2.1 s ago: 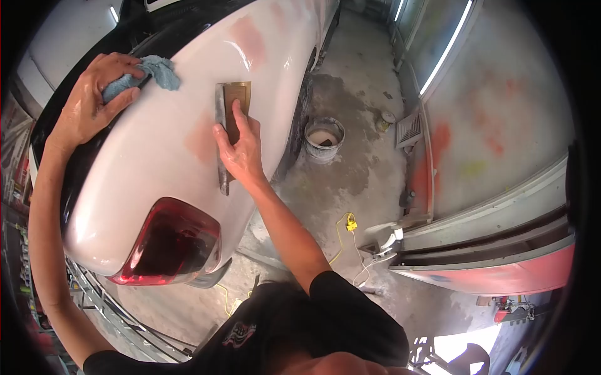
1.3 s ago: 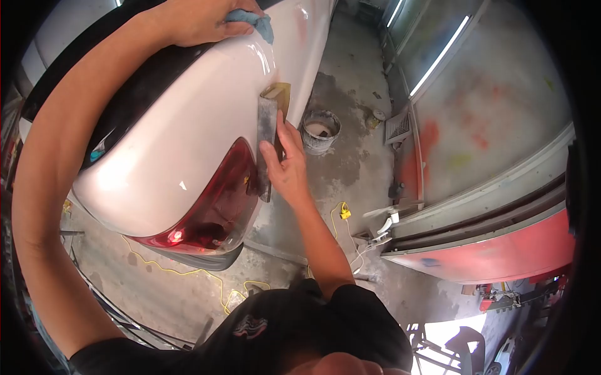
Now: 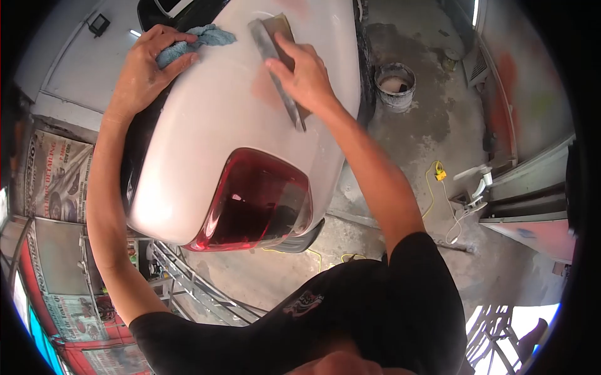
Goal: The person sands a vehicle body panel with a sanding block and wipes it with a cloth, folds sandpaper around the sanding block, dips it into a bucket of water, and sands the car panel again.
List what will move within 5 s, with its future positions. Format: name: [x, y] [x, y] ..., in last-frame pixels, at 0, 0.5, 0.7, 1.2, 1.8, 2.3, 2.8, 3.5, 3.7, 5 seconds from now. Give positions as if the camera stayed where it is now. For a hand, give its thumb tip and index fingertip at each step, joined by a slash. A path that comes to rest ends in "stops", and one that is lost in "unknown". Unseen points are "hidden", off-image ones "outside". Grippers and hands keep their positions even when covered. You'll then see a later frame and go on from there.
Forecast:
sanding block wrapped in sandpaper: [281, 67] [273, 89] [289, 66] [277, 88] [276, 58] [259, 108] [290, 65] [255, 87] [276, 62] [295, 72]
left hand: [190, 57]/[190, 39] [190, 55]/[190, 37] [190, 56]/[191, 39] [192, 54]/[191, 35] [184, 44]/[183, 34] [184, 45]/[183, 35] [185, 45]/[184, 34] [186, 41]/[185, 30] [188, 45]/[188, 33] [192, 47]/[191, 33]
right hand: [270, 64]/[281, 35] [271, 109]/[274, 73] [279, 69]/[286, 39] [275, 102]/[280, 66] [260, 61]/[268, 32] [261, 134]/[258, 93] [280, 66]/[290, 38] [253, 121]/[245, 82] [267, 71]/[269, 37] [286, 87]/[296, 58]

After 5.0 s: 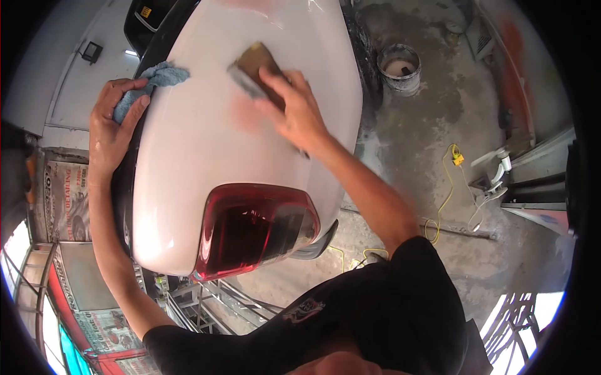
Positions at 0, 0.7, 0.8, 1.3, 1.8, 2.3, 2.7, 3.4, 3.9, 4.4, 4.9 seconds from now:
sanding block wrapped in sandpaper: [267, 88] [270, 75] [259, 130] [271, 105] [284, 76] [283, 115] [286, 132] [283, 139] [266, 75] [259, 73] [247, 140]
right hand: [259, 107]/[265, 73] [258, 92]/[264, 56] [257, 158]/[254, 122] [267, 124]/[272, 87] [273, 87]/[276, 56] [285, 138]/[279, 105] [287, 144]/[282, 111] [282, 154]/[275, 121] [262, 95]/[265, 58] [248, 83]/[250, 47] [250, 167]/[235, 135]

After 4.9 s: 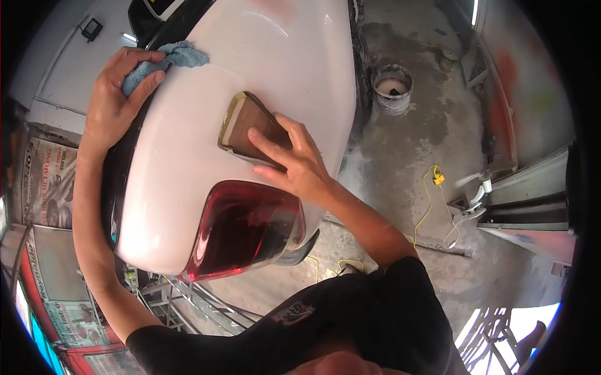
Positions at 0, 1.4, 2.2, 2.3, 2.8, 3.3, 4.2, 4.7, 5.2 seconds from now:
sanding block wrapped in sandpaper: [257, 137] [245, 89] [269, 79] [256, 137] [248, 61] [279, 87] [302, 39] [289, 32] [268, 4]
blue cloth: [164, 62] [157, 59] [156, 61] [157, 62] [157, 59] [160, 57] outside outside outside
left hand: [160, 74]/[158, 57] [150, 65]/[149, 53] [151, 69]/[150, 52] [152, 72]/[152, 54] [152, 67]/[153, 50] [151, 71]/[152, 52] outside outside outside
right hand: [255, 165]/[249, 130] [242, 132]/[236, 89] [261, 100]/[267, 62] [251, 173]/[244, 133] [242, 89]/[243, 45] [277, 117]/[276, 83] [293, 20]/[313, 10] [279, 10]/outside outside

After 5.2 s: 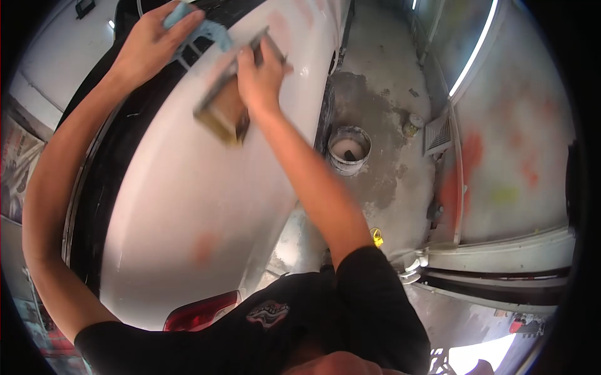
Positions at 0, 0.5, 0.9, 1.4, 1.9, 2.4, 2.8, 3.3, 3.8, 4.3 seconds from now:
sanding block wrapped in sandpaper: [239, 92] [256, 159] [257, 75] [232, 95] [223, 131] [242, 105] [256, 90] [234, 119] [250, 81] [242, 107]
blue cloth: [197, 25] [164, 61] [157, 54] [151, 48] [156, 48] [147, 49] stops
left hand: [197, 19]/[194, 24] [171, 59]/[161, 54] [161, 59]/[150, 52] [153, 48]/[146, 45] [158, 51]/[151, 45] [153, 47]/[147, 45] stops
right hand: [239, 56]/[264, 44] [238, 152]/[258, 111] [234, 46]/[253, 21] [211, 59]/[237, 35] [196, 107]/[225, 64] [216, 82]/[241, 47] [236, 58]/[261, 35] [206, 92]/[234, 51] [233, 47]/[259, 29] [216, 81]/[244, 46]

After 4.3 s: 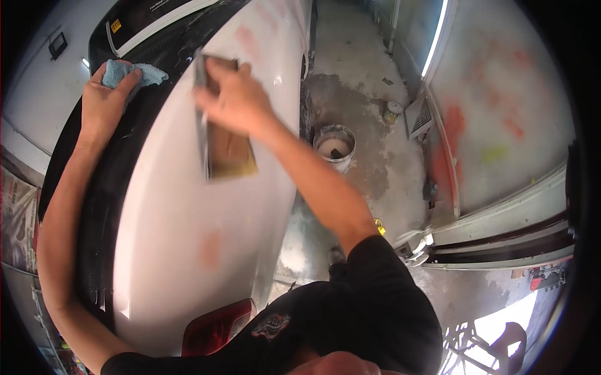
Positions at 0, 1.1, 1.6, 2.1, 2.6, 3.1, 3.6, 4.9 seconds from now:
sanding block wrapped in sandpaper: [224, 117] [217, 143] [232, 111] [247, 98] [227, 126] [219, 136] [234, 100] [233, 111]
left hand: [137, 71]/[130, 70] [137, 70]/[131, 68] [138, 72]/[133, 71] [136, 72]/[131, 70] [136, 72]/[130, 69] [137, 73]/[132, 70] [138, 73]/[133, 72] [149, 76]/[142, 73]
right hand: [197, 96]/[217, 61] [187, 121]/[203, 76] [209, 91]/[223, 58] [230, 77]/[241, 55] [202, 114]/[215, 75] [214, 152]/[203, 109] [211, 78]/[220, 51] [218, 111]/[225, 76]

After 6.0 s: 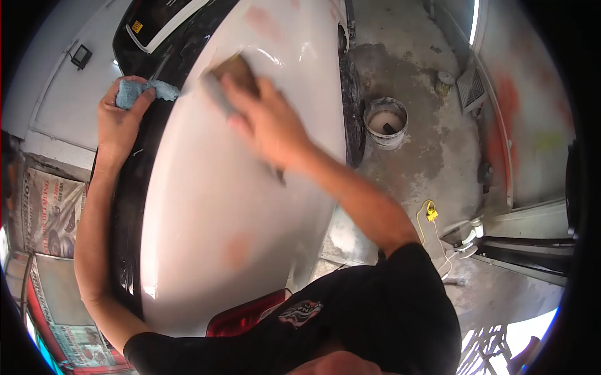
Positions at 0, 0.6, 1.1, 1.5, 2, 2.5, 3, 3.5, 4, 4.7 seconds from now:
sanding block wrapped in sandpaper: [244, 108] [271, 88] [273, 81] [278, 71] [276, 74] [268, 72] [274, 55] [268, 93] [275, 117] [273, 83]
blue cloth: [146, 91] [145, 93] [155, 97] stops
left hand: [150, 90]/[145, 86] [149, 92]/[145, 87] [165, 96]/[151, 93] [162, 93]/[150, 92] stops
right hand: [239, 108]/[232, 70] [259, 87]/[261, 53] [259, 73]/[264, 47] [266, 63]/[274, 38] [263, 70]/[274, 45] [256, 75]/[267, 50] [257, 53]/[270, 37] [255, 104]/[270, 75] [266, 124]/[280, 95] [261, 76]/[275, 58]

